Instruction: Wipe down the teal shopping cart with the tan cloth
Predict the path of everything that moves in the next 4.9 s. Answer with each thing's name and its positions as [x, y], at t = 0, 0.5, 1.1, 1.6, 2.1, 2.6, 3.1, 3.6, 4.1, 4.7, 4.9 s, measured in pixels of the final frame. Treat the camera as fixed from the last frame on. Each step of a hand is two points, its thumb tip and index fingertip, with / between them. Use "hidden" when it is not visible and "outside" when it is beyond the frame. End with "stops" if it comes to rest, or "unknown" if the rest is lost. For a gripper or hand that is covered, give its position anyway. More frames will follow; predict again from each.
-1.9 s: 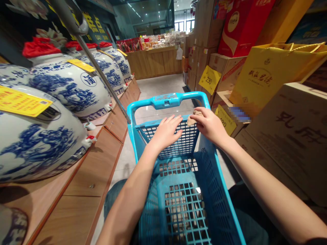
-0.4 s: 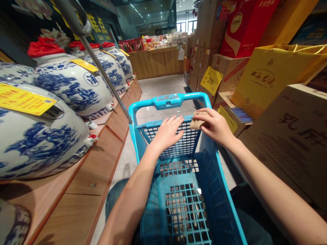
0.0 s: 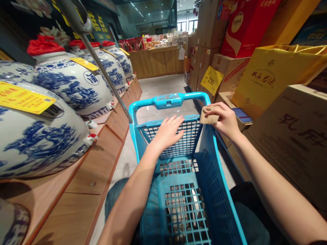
tan cloth: [208, 116] [220, 119] [215, 120] [210, 120] [191, 94] [178, 99] [176, 103] [181, 98] [183, 94] [171, 102] [174, 103]
right hand: [210, 118]/[206, 117] [214, 119]/[214, 119] [213, 121]/[210, 120] [209, 119]/[206, 117] [192, 96]/[187, 92] [181, 104]/[175, 98] [181, 103]/[174, 98] [185, 103]/[178, 97] [180, 99]/[177, 101] [177, 105]/[173, 107] [177, 105]/[174, 107]

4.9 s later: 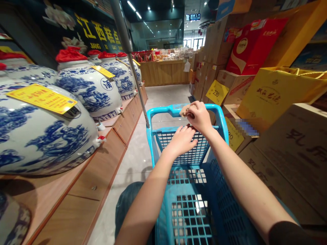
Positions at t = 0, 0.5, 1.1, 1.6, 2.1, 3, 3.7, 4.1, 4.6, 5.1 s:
tan cloth: [185, 111] [184, 110] [181, 112] [191, 109] [185, 110] [187, 108] [183, 110] [184, 109] [196, 107] [197, 107]
left hand: [196, 140]/[197, 132] [179, 124]/[180, 124] [172, 127]/[171, 127] [172, 127]/[171, 127] [173, 129]/[174, 126] stops
right hand: [188, 114]/[185, 115] [187, 114]/[184, 115] [185, 115]/[184, 117] [188, 113]/[187, 112] [187, 113]/[187, 113] [187, 112]/[186, 112] [184, 113]/[183, 113] [184, 113]/[183, 114] [194, 109]/[195, 109] [195, 108]/[198, 109]

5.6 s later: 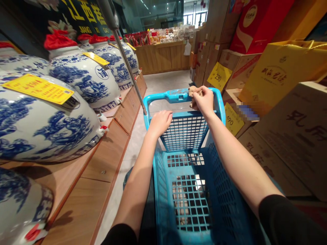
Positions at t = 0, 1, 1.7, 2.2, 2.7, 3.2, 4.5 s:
tan cloth: [194, 93] [196, 101] [191, 96] [187, 96] [182, 99] [183, 100] [174, 98]
right hand: [195, 94]/[195, 94] [195, 93]/[198, 97] [190, 95]/[191, 95] [184, 102]/[183, 100] [185, 102]/[185, 101] [182, 104]/[183, 105] [179, 102]/[174, 101]

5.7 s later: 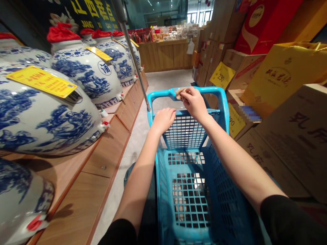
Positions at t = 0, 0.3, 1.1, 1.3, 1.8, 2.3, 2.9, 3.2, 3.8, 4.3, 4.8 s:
tan cloth: [180, 93] [181, 93] [176, 99] [180, 94] [179, 96] [174, 100] [172, 101] [188, 101] [191, 101] [176, 103] [181, 100]
left hand: [174, 113]/[176, 111] [174, 112]/[175, 112] [173, 112]/[173, 113] [173, 112]/[173, 113] [169, 110]/[171, 109] stops
right hand: [182, 100]/[176, 101] [182, 100]/[177, 101] [180, 103]/[176, 105] [182, 101]/[177, 102] [182, 101]/[178, 103] [178, 105]/[173, 106] [175, 106]/[170, 106] [188, 102]/[187, 104] [192, 99]/[192, 101] [179, 105]/[176, 107] [185, 101]/[180, 103]

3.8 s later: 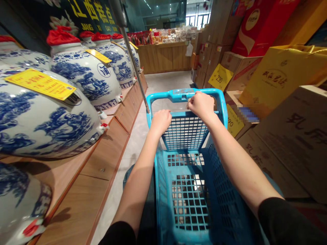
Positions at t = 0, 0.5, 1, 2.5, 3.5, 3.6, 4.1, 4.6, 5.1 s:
tan cloth: [190, 102] [175, 105] [180, 101] [178, 101] [170, 106] [172, 105] [161, 92] [167, 102] [167, 99]
left hand: [168, 113]/[170, 113] [167, 113]/[169, 112] [168, 113]/[170, 112] [168, 113]/[170, 112] [175, 115]/[172, 97] [176, 115]/[173, 97] [163, 96]/[163, 87] [170, 104]/[167, 98] [169, 101]/[167, 96]
right hand: [191, 100]/[191, 102] [178, 106]/[175, 108] [184, 103]/[179, 104] [182, 103]/[178, 104] [171, 105]/[171, 98] [171, 105]/[172, 97] [182, 102]/[180, 91] stops

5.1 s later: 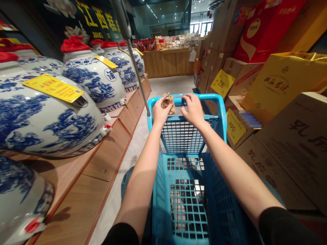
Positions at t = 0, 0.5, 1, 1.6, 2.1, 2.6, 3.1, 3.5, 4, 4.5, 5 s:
left hand: [170, 105]/[169, 100] [167, 107]/[169, 101] [169, 107]/[170, 101] [170, 109]/[172, 108] [168, 104]/[168, 98] [169, 106]/[171, 102] [168, 106]/[171, 102] [168, 106]/[171, 101] [168, 107]/[172, 104] stops

